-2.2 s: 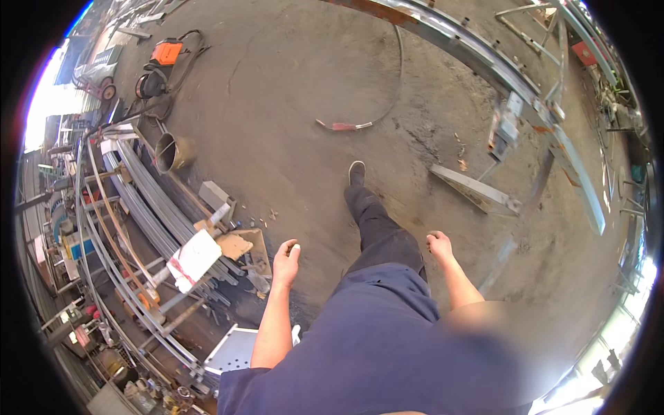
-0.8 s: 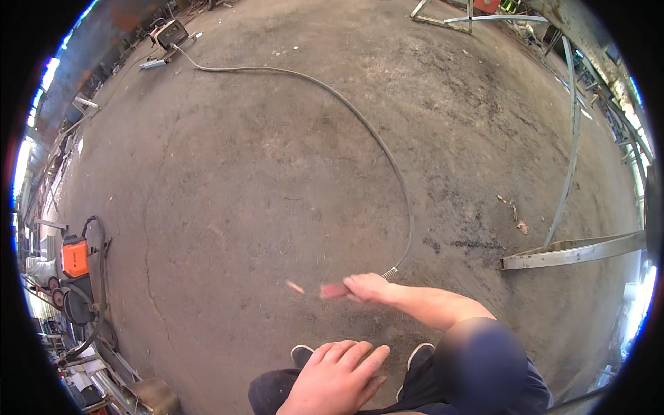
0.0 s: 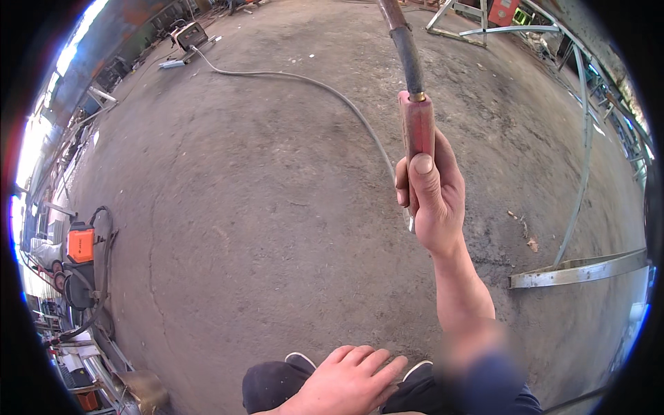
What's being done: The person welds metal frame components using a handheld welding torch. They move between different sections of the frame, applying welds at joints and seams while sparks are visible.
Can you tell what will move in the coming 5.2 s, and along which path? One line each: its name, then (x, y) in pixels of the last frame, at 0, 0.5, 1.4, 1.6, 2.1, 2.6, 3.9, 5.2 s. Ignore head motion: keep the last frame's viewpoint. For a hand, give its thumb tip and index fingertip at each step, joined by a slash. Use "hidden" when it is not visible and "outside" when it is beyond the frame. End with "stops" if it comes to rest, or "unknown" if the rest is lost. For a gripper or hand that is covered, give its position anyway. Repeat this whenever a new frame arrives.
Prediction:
red-handled welding torch with cable: (418, 124) (421, 121) (369, 105) (376, 114) hidden hidden hidden hidden
left hand: (386, 389)/(403, 359) (378, 385)/(391, 355) (371, 377)/(378, 349) (377, 375)/(379, 348) (406, 405)/(386, 356) unknown
right hand: (425, 151)/(412, 115) (446, 144)/(417, 113) (411, 138)/(392, 107) (410, 150)/(391, 118) unknown

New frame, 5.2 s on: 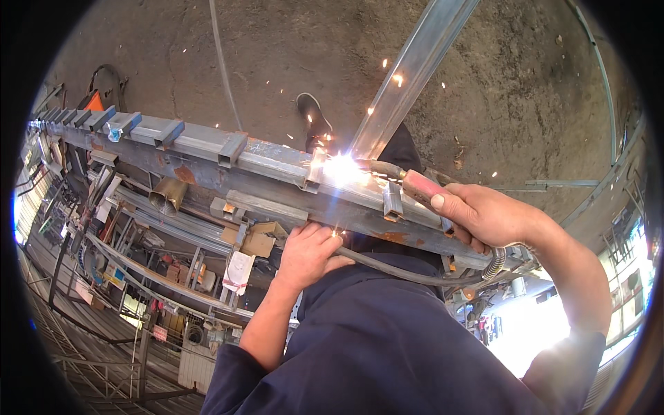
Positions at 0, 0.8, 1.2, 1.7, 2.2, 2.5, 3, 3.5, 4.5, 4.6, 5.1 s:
right hand: (432, 194)/(443, 216) (429, 207)/(442, 213) (431, 211)/(445, 217) (441, 207)/(446, 215) (429, 213)/(442, 216) (430, 210)/(440, 214) (435, 203)/(447, 219) (428, 204)/(448, 218) (428, 214)/(443, 216) stops

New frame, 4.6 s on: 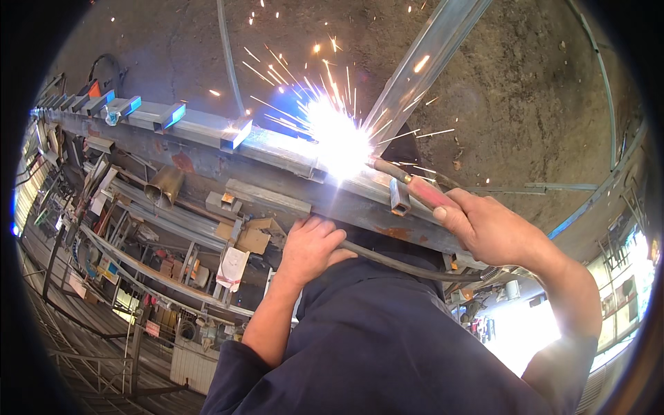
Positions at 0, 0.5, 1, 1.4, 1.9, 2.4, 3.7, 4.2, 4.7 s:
red-handled welding torch with cable: (425, 192) (425, 192) (427, 193) (429, 190) (443, 193) stops
right hand: (437, 209)/(449, 211) (437, 210)/(447, 213) (439, 209)/(449, 216) (440, 208)/(450, 215) (454, 207)/(467, 231) (450, 210)/(463, 221) stops

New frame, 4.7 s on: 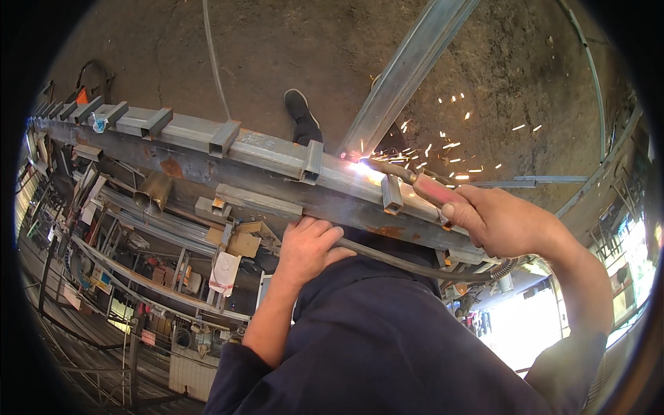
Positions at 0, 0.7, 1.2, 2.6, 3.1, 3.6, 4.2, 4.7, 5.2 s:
red-handled welding torch with cable: (432, 190) (434, 187) (436, 187) (440, 185) (439, 186) (438, 187) (447, 182) (440, 188) (440, 187)
right hand: (444, 206)/(459, 216) (444, 200)/(466, 222) (448, 199)/(462, 220) (456, 195)/(459, 220) (452, 197)/(457, 217) (453, 196)/(459, 220) (463, 190)/(463, 219) (456, 197)/(460, 223) (454, 193)/(459, 217)

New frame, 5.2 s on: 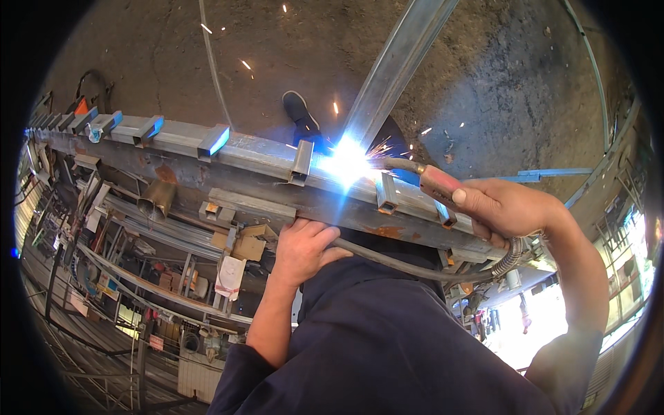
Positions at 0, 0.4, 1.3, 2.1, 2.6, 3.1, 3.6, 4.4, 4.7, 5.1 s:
red-handled welding torch with cable: (439, 184) (438, 182) (514, 166) (341, 267) (320, 194) (333, 168) (344, 173) (340, 170) stops
left hand: (345, 253)/(334, 234) (345, 253)/(333, 234) (334, 241)/(328, 220) (223, 164)/(180, 115) (193, 153)/(187, 92) (112, 162)/(100, 121) (140, 193)/(106, 174) (150, 195)/(133, 193) (146, 204)/(134, 198) (162, 206)/(154, 195)
right hand: (453, 189)/(461, 214) (454, 187)/(464, 219) (546, 187)/(487, 182) (329, 289)/(343, 243) (315, 206)/(322, 176) (328, 182)/(334, 153) (337, 187)/(346, 156) (334, 188)/(338, 156) stops

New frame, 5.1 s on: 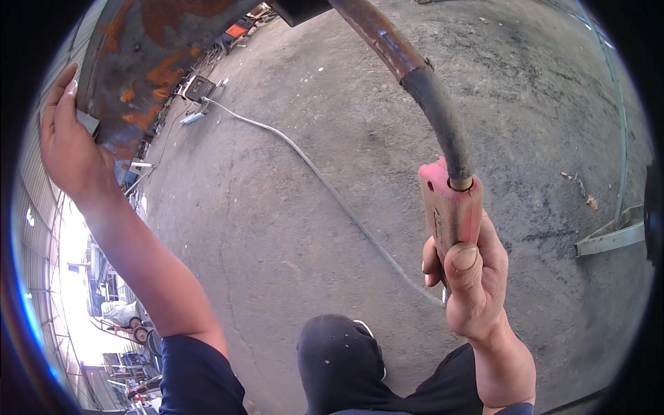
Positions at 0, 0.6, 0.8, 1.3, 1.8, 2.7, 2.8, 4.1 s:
red-handled welding torch with cable: (453, 205) (427, 190) (433, 186) (437, 171) (430, 168) (409, 156) (409, 155) (462, 165)
right hand: (463, 255)/(436, 191) (440, 227)/(415, 177) (451, 227)/(417, 175) (445, 212)/(413, 168) (433, 208)/(404, 156) (422, 188)/(382, 150) (424, 189)/(381, 151) (463, 178)/(466, 164)

